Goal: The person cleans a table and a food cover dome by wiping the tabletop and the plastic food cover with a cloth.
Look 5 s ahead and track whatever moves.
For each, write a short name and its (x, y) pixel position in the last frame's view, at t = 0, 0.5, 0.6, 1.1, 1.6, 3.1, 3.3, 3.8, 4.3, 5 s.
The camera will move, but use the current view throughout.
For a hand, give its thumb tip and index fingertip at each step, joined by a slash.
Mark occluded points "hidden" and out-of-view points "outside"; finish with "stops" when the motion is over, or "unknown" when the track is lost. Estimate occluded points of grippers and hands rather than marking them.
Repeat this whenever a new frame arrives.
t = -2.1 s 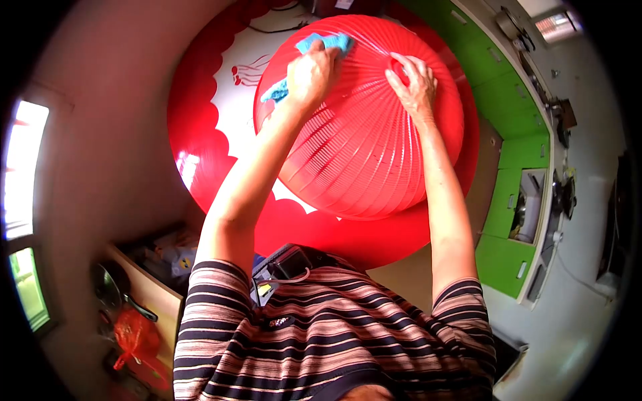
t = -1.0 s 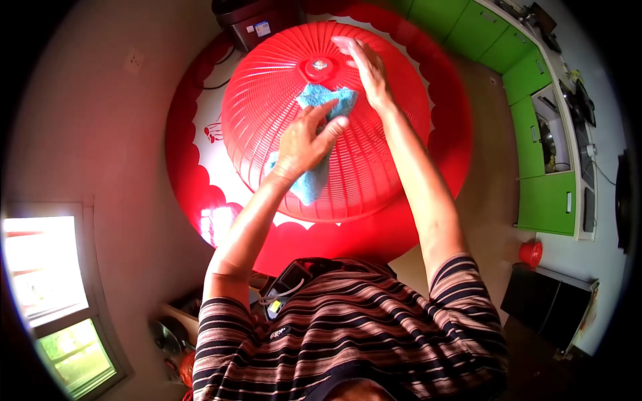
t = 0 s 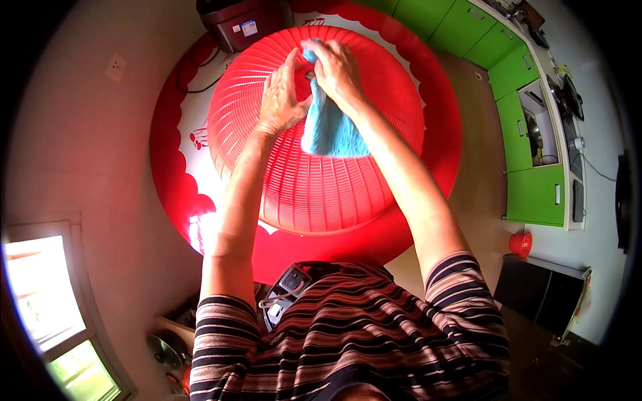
blue cleaning cloth: (329, 118) (321, 104) (324, 107) (360, 163) (346, 97) (355, 105) (338, 141) (359, 180) (337, 71) (321, 67)
left hand: (315, 96)/(294, 48) (313, 86)/(273, 48) (316, 86)/(271, 47) (326, 95)/(302, 65) (316, 89)/(301, 62) (325, 90)/(302, 64) (323, 90)/(302, 63) (323, 93)/(301, 65) stops
right hand: (315, 61)/(305, 45) (302, 65)/(306, 55) (310, 69)/(315, 61) (360, 125)/(355, 114) (345, 56)/(351, 47) (360, 67)/(364, 55) (349, 116)/(346, 101) (360, 158)/(354, 146) (338, 36)/(334, 25) (318, 50)/(313, 43)

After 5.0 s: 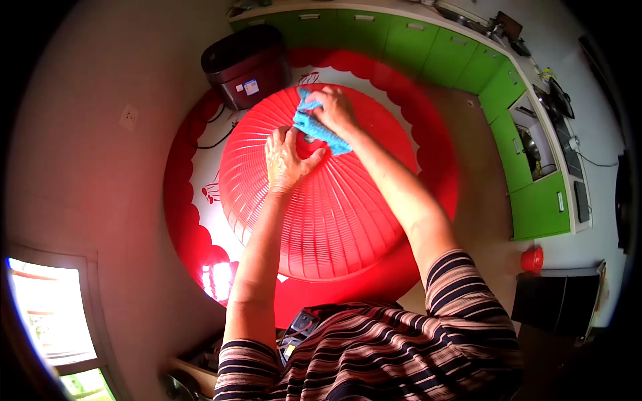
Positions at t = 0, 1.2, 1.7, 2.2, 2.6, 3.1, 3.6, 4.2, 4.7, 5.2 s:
blue cleaning cloth: (318, 125) (343, 107) (332, 139) (369, 226) (360, 155) (338, 114) (353, 200) (379, 170) (396, 131) (410, 217)
red plastic food cover dome: (319, 180) (315, 169) (322, 184) (330, 189) (327, 180) (318, 173) (328, 188) (336, 180) (332, 171) (328, 184)
right hand: (314, 110)/(309, 103) (349, 78)/(348, 75) (334, 117)/(327, 107) (370, 223)/(365, 211) (361, 117)/(350, 105) (339, 83)/(336, 81) (348, 186)/(341, 168) (375, 130)/(372, 118) (394, 101)/(387, 105) (425, 195)/(415, 192)

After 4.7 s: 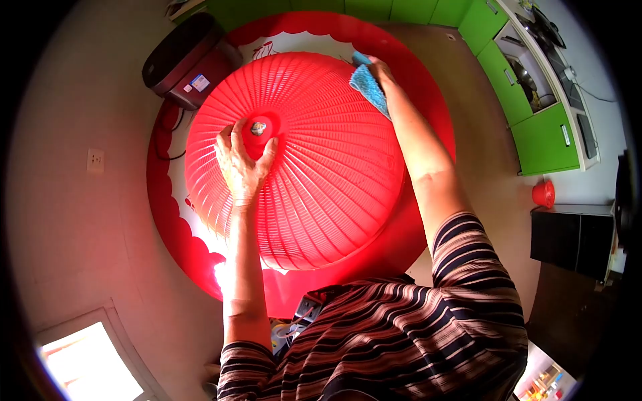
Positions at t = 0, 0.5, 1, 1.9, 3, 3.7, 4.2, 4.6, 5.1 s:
blue cleaning cloth: (369, 85) (403, 181) (384, 209) (386, 108) (287, 118) (334, 190) (304, 152) (256, 109) (302, 166)
red plastic food cover dome: (295, 160) (295, 174) (297, 174) (302, 173) (267, 180) (277, 184) (265, 185) (247, 189) (263, 191)
left hand: (275, 140)/(243, 118) (273, 140)/(243, 120) (273, 140)/(243, 122) (285, 152)/(253, 120) (247, 142)/(222, 131) (217, 142)/(218, 135) (226, 140)/(220, 137) (204, 149)/(185, 142) (180, 163)/(176, 146)
right hand: (359, 52)/(352, 59) (416, 153)/(404, 153) (384, 182)/(387, 174) (367, 72)/(365, 64) (244, 86)/(236, 83) (301, 177)/(292, 169) (255, 120)/(246, 118) (213, 94)/(211, 91) (254, 164)/(247, 164)

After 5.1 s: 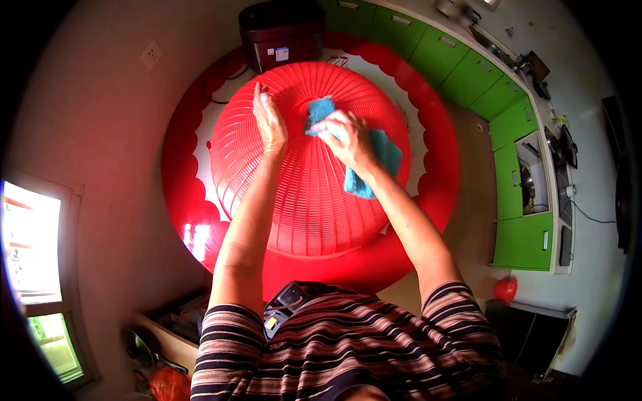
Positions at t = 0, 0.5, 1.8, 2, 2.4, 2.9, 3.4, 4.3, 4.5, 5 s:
blue cleaning cloth: (359, 152) (342, 132) (363, 147) (352, 108) (355, 136) (381, 199) (367, 120) (378, 205) (374, 207) (342, 104)
red plastic food cover dome: (310, 159) (307, 158) (321, 154) (318, 149) (318, 157) (329, 163) (329, 150) (329, 165) (326, 163) (318, 152)
left hand: (262, 95)/(257, 83) (266, 98)/(264, 86) (327, 110)/(311, 93) (327, 111)/(311, 94) (326, 110)/(313, 94) (327, 113)/(313, 93) (329, 115)/(316, 94) (325, 112)/(312, 95) (324, 113)/(309, 95) (326, 114)/(314, 96)
right hand: (322, 131)/(317, 128) (290, 99)/(291, 97) (344, 102)/(346, 95) (345, 67)/(345, 64) (331, 95)/(329, 90) (372, 195)/(376, 186) (365, 77)/(364, 74) (381, 189)/(388, 179) (370, 187)/(373, 178) (331, 63)/(332, 58)

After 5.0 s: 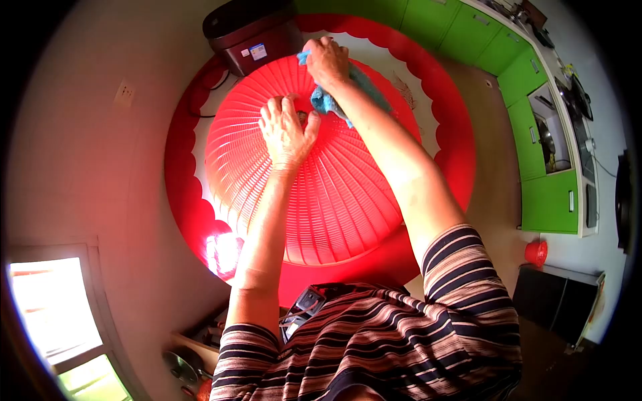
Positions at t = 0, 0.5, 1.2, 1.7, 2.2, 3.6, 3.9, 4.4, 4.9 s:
blue cleaning cloth: (331, 95) (349, 151) (356, 147) (341, 87) (363, 187) (353, 139) (380, 187) (359, 230) (363, 200)
left hand: (312, 115)/(294, 98) (293, 101)/(295, 96) (304, 107)/(294, 95) (304, 108)/(295, 95) (300, 108)/(294, 95) (314, 111)/(294, 96) (324, 116)/(286, 107) (320, 111)/(308, 101) (317, 114)/(300, 120)
right hand: (308, 53)/(308, 47) (319, 112)/(319, 99) (326, 99)/(328, 89) (322, 50)/(329, 42) (343, 159)/(342, 147) (335, 100)/(335, 87) (381, 149)/(388, 136) (351, 209)/(358, 197) (366, 162)/(371, 149)

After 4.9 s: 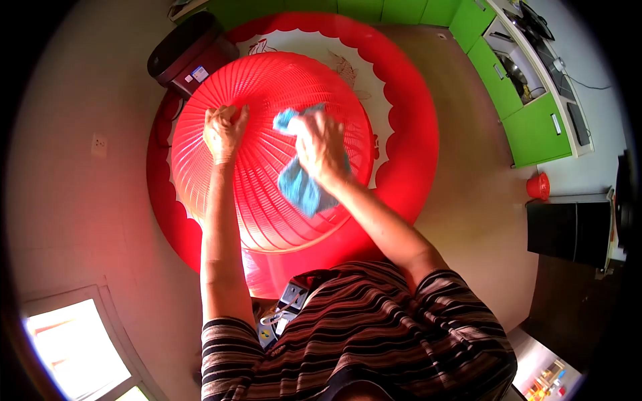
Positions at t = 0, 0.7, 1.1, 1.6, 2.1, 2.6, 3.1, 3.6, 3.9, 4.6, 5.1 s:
blue cleaning cloth: (306, 170) (347, 95) (359, 156) (351, 150) (261, 103) (277, 155) (198, 107) (256, 122) (288, 170) (262, 86) (291, 131)
left hand: (246, 108)/(234, 119) (246, 111)/(237, 118) (247, 108)/(236, 118) (246, 110)/(237, 117) (223, 107)/(224, 107) (186, 118)/(196, 103) (226, 123)/(194, 102) (204, 138)/(184, 117) (232, 111)/(209, 100) (242, 117)/(222, 104) (241, 116)/(223, 103)
right hand: (299, 135)/(297, 121) (344, 72)/(344, 66) (359, 146)/(368, 135) (350, 112)/(349, 99) (216, 91)/(214, 81) (263, 159)/(253, 155) (208, 112)/(204, 98) (229, 150)/(224, 144) (294, 192)/(283, 188) (234, 61)/(232, 57) (256, 112)/(252, 103)

